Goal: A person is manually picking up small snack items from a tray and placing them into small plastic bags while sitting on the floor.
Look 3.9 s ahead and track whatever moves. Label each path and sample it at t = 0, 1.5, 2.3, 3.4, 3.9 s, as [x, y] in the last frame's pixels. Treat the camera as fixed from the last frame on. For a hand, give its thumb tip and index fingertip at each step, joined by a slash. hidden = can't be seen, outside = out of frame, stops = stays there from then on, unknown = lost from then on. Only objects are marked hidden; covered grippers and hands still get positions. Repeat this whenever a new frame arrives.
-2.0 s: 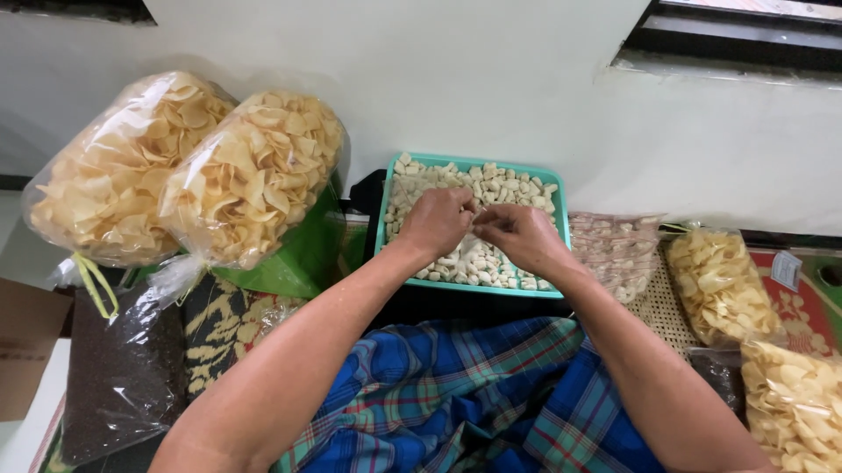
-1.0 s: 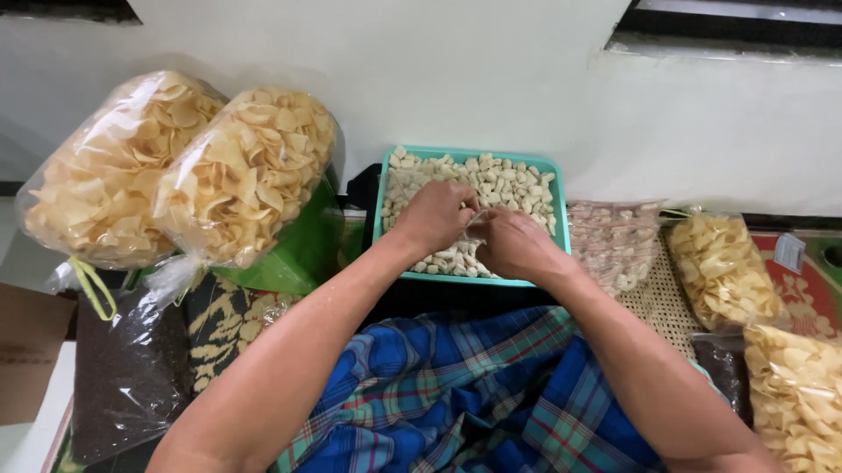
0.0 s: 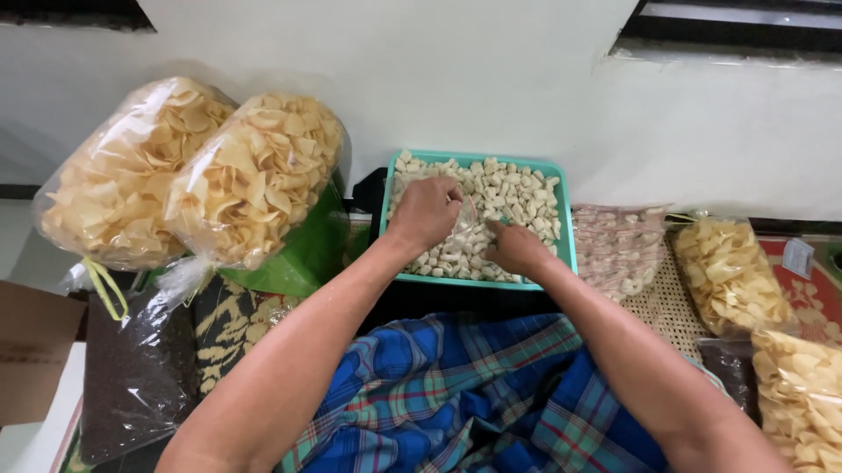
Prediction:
small clear zip bag: [464, 223] [475, 229] [474, 238] [480, 212] [483, 216]
left hand: [454, 202]/[460, 205] [463, 207]/[468, 216] [464, 213]/[470, 217] [497, 242]/[493, 222] [484, 211]/[486, 215]
right hand: [484, 253]/[489, 228] [482, 221]/[483, 207] [492, 240]/[475, 224] [487, 213]/[491, 211] [494, 216]/[499, 211]

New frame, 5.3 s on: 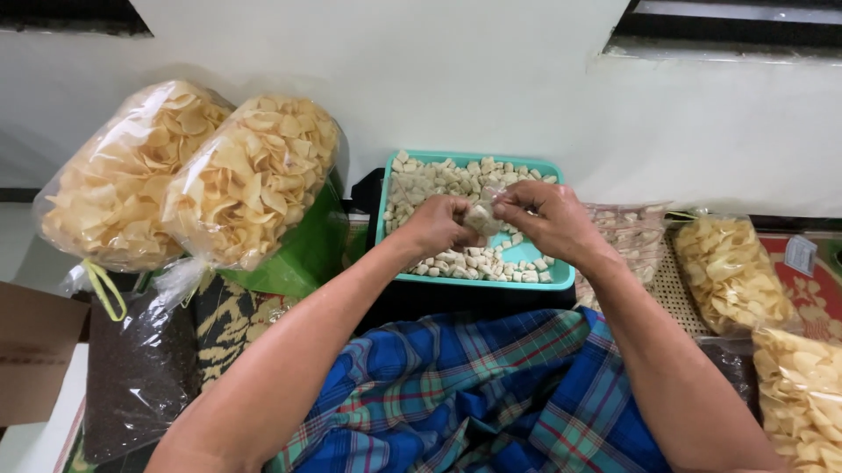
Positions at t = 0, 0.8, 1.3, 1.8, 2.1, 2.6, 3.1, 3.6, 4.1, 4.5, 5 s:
small clear zip bag: [483, 217] [483, 221] [485, 231] [479, 251] [471, 236] [474, 237] [474, 236] [470, 241] [470, 230] stops
left hand: [480, 241]/[480, 231] [477, 249]/[473, 231] [483, 192]/[484, 204] [465, 226]/[465, 236] [453, 217]/[450, 235] [458, 227]/[462, 230] [462, 225]/[465, 235] [460, 226]/[467, 232] [479, 252]/[474, 228] [483, 258]/[477, 243] [481, 248]/[477, 232]
right hand: [499, 210]/[501, 212] [498, 215]/[494, 205] [497, 224]/[499, 215] [484, 236]/[476, 229] [514, 244]/[514, 241] [510, 248]/[515, 240] [482, 217]/[477, 211] [482, 232]/[477, 229] [489, 233]/[488, 230] [485, 219]/[490, 219] [485, 221]/[491, 215]

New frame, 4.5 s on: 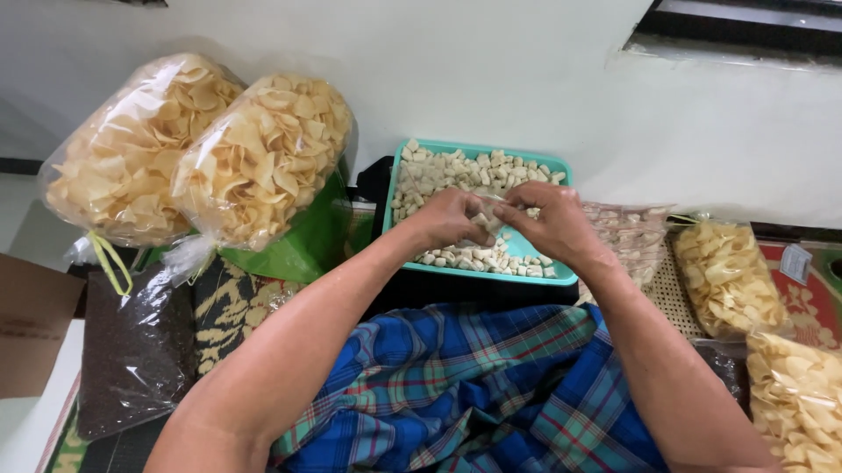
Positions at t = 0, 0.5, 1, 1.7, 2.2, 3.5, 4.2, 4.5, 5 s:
small clear zip bag: [487, 217] [484, 216] [481, 223] [484, 218] [492, 204] [632, 320] [605, 300] [610, 296] [609, 305]
left hand: [492, 250]/[486, 234] [490, 240]/[486, 223] [492, 198]/[495, 200] [493, 192]/[494, 192] [493, 175]/[496, 178] [444, 192]/[428, 155] [449, 192]/[438, 158] [451, 195]/[443, 162] [430, 173]/[425, 151]
right hand: [498, 210]/[502, 211] [498, 212]/[504, 207] [501, 212]/[506, 206] [497, 201]/[499, 205] [548, 198]/[548, 199] [646, 306]/[635, 320] [593, 310]/[597, 300] [596, 301]/[601, 292] [604, 311]/[616, 301]

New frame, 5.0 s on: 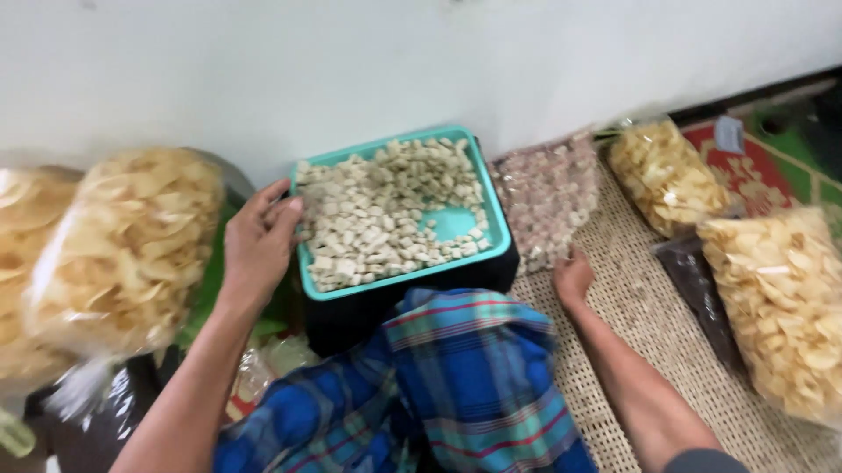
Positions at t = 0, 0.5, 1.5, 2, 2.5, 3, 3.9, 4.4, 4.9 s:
small clear zip bag: hidden hidden hidden hidden [337, 191] [334, 209] [415, 192] [389, 236] [394, 234]
left hand: [292, 206]/[284, 184] [300, 236]/[308, 228] [319, 224]/[318, 211] [324, 216]/[327, 221] [311, 187]/[320, 186] [332, 189]/[339, 189] [292, 218]/[294, 230] [392, 220]/[383, 231] [389, 215]/[395, 221]
right hand: [560, 259]/[569, 245] [466, 158]/[475, 151] [418, 260]/[414, 251] [418, 269]/[414, 260] [380, 218]/[373, 202] [349, 208]/[336, 194] [418, 175]/[417, 170] [393, 205]/[390, 200] [404, 212]/[399, 210]

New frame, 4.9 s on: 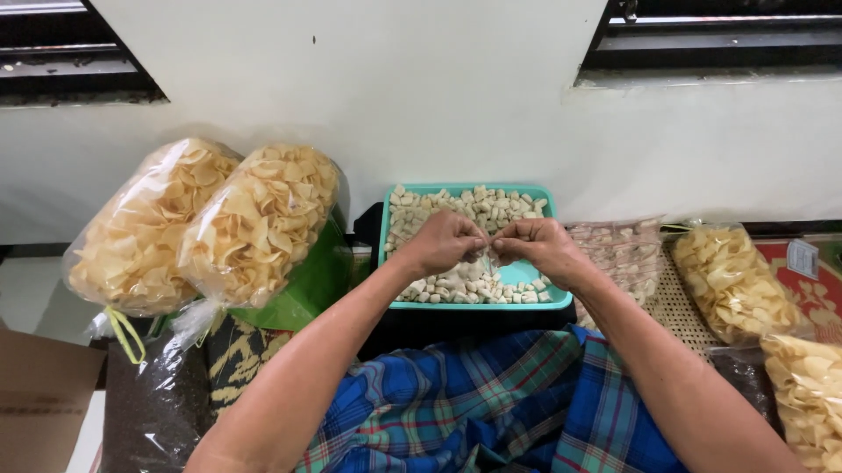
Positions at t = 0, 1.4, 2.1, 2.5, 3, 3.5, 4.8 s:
small clear zip bag: [484, 260] [476, 256] [485, 236] [484, 229] [479, 242] [481, 234] [471, 238]
left hand: [485, 243]/[487, 249] [478, 238]/[482, 244] [482, 232]/[482, 242] [478, 223]/[478, 231] [481, 231]/[478, 238] [476, 224]/[477, 214] [450, 226]/[449, 247]
right hand: [498, 243]/[492, 241] [492, 240]/[489, 240] [495, 229]/[495, 230] [500, 224]/[497, 223] [483, 241]/[480, 228] [489, 240]/[484, 231] [500, 244]/[494, 234]

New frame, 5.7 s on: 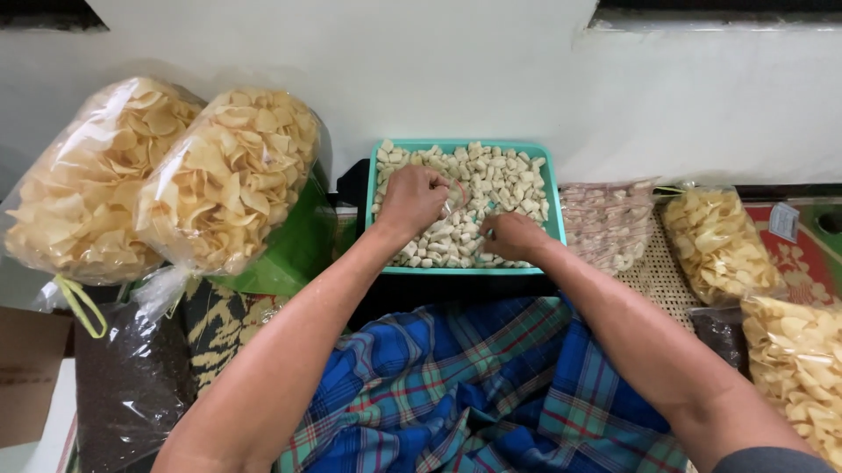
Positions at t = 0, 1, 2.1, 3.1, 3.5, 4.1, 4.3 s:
small clear zip bag: [453, 200] [469, 205] [467, 203] [473, 208] stops
left hand: [439, 190]/[450, 192] [459, 195]/[463, 207] [458, 193]/[471, 192] [468, 203]/[470, 214] [460, 202]/[460, 214] [465, 191]/[472, 197] [466, 190]/[478, 198]
right hand: [486, 248]/[485, 236] [487, 203]/[487, 182] [487, 247]/[489, 238] [488, 203]/[494, 182] [484, 202]/[480, 190] [477, 200]/[487, 195] [477, 202]/[480, 196]

